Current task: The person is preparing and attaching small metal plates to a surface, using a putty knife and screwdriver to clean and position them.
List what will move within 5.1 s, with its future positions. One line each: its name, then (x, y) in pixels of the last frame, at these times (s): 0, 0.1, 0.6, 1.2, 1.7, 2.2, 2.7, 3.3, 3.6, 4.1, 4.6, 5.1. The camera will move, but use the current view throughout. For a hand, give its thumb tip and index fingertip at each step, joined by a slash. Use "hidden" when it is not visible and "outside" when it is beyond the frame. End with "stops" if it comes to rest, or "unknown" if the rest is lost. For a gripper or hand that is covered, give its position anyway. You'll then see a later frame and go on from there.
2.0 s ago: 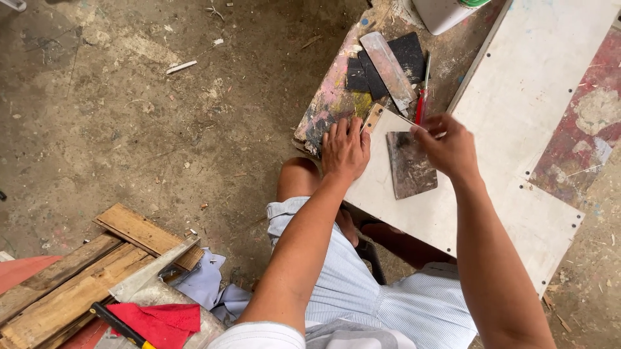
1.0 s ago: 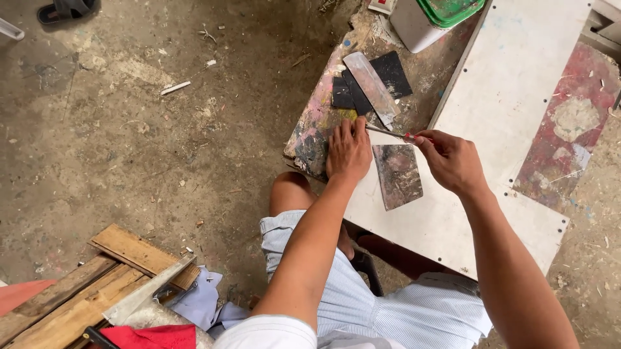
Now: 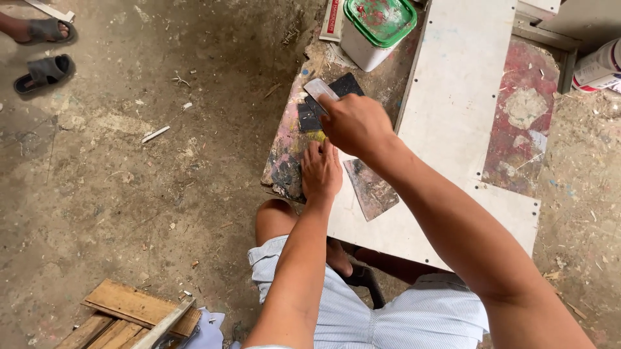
right hand: (325, 121)/(330, 110) (329, 120)/(343, 113) (300, 289)/(297, 275) unknown

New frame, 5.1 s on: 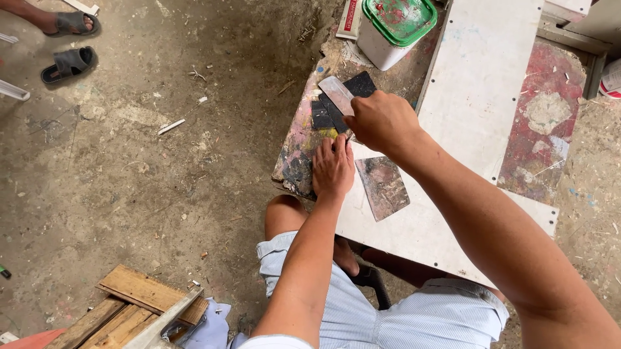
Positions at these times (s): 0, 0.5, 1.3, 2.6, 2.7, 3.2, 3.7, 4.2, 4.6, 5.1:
red-handled screwdriver: (350, 137) (350, 137) (349, 136) (352, 127) (354, 121) (358, 119) (356, 120) (353, 125) stops
left hand: (348, 145)/(343, 141) (347, 146)/(344, 141) (348, 145)/(344, 142) (343, 160)/(339, 143) (341, 163)/(340, 143) (341, 162)/(342, 141) (341, 159)/(342, 142) (344, 156)/(342, 145) (347, 148)/(342, 144) (347, 147)/(342, 144)
right hand: (345, 124)/(357, 113) (346, 121)/(357, 115) (345, 122)/(352, 109) (339, 120)/(351, 102) (345, 118)/(355, 99) (354, 118)/(354, 98) (348, 123)/(354, 101) (346, 125)/(351, 103) stops

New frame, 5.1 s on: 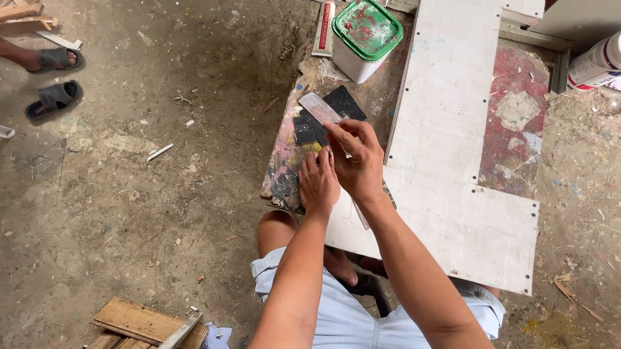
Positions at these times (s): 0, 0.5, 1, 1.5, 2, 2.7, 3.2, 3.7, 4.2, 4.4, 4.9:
red-handled screwdriver: (331, 139) (330, 135) (335, 134) (392, 130) (449, 188) (434, 182) (432, 180) (434, 182) (436, 186) (434, 185) (430, 183)
left hand: (331, 160)/(326, 157) (334, 157)/(327, 153) (329, 160)/(327, 153) (329, 160)/(328, 156) (330, 160)/(328, 158) (331, 131)/(320, 143) (412, 147)/(412, 151) (518, 245)/(534, 245) (432, 211)/(436, 207) (399, 206)/(401, 202) (329, 170)/(322, 150)
right hand: (331, 134)/(326, 121) (337, 132)/(328, 112) (333, 133)/(332, 113) (404, 126)/(404, 111) (398, 175)/(402, 159) (398, 177)/(407, 163) (399, 183)/(407, 170) (397, 176)/(407, 163) (401, 178)/(409, 163) (402, 177)/(409, 158) (402, 181)/(401, 175)

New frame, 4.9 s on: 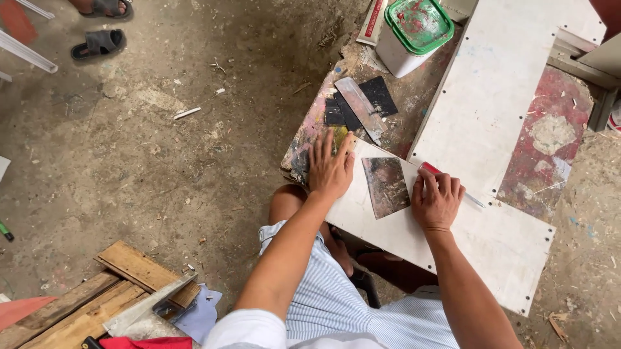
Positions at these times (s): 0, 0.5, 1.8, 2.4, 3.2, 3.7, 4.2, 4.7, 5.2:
stained rectangular metal scraper plate: (386, 186) (380, 180) (366, 115) (358, 115) (377, 157) (389, 129) (385, 159) (380, 135) (383, 134)
right hand: (420, 178)/(421, 172) (367, 191)/(401, 162) (361, 139)/(360, 125) (359, 139)/(355, 129) (357, 141)/(364, 132) (360, 138)/(360, 131) (359, 141)/(365, 134) (387, 128)/(401, 111) (373, 155)/(374, 164)

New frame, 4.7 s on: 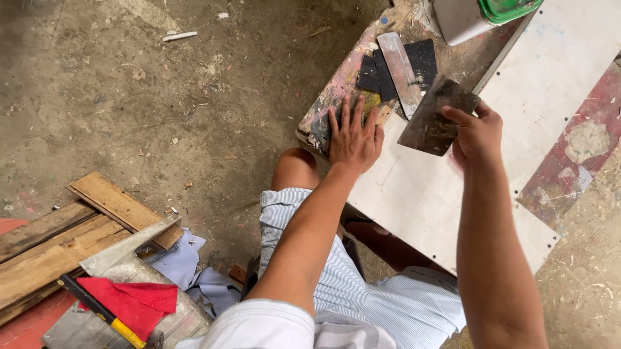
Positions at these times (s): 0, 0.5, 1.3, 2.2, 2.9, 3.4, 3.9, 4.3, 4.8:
stained rectangular metal scraper plate: (438, 117) (440, 117) (433, 114) (435, 96) (433, 106) (419, 79) (442, 100) (425, 137) (413, 153)
left hand: (382, 125)/(376, 109) (386, 131)/(377, 110) (379, 129)/(374, 117) (380, 130)/(374, 118) (380, 131)/(375, 121) (380, 132)/(374, 119) (382, 132)/(384, 108) (385, 131)/(388, 98) (383, 134)/(377, 102)
right hand: (436, 107)/(458, 89) (412, 135)/(409, 145) (397, 120)/(391, 129) (405, 109)/(402, 119) (391, 116)/(397, 127) (403, 106)/(404, 108) (431, 131)/(437, 134) (424, 143)/(448, 115) (402, 126)/(422, 117)

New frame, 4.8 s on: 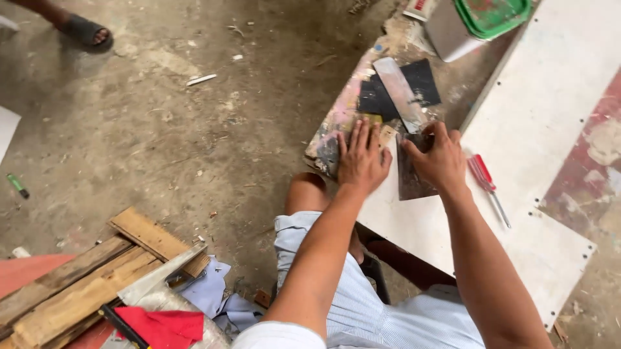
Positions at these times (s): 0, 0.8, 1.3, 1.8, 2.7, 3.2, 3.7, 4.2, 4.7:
stained rectangular metal scraper plate: (419, 169) (414, 169) (406, 166) (439, 132) (425, 92) (408, 95) (400, 95) (389, 94) (401, 95)
left hand: (387, 152)/(378, 123) (382, 145)/(381, 128) (386, 144)/(382, 128) (382, 143)/(381, 127) (404, 108)/(399, 107) (391, 118)/(388, 110) (391, 119)/(383, 121) (388, 122)/(379, 127) (391, 119)/(384, 112)
right hand: (404, 143)/(424, 133) (398, 136)/(406, 132) (395, 136)/(409, 138) (449, 118)/(465, 100) (412, 127)/(431, 117) (403, 130)/(430, 120) (402, 130)/(423, 118) (399, 127)/(419, 104) (406, 130)/(424, 121)

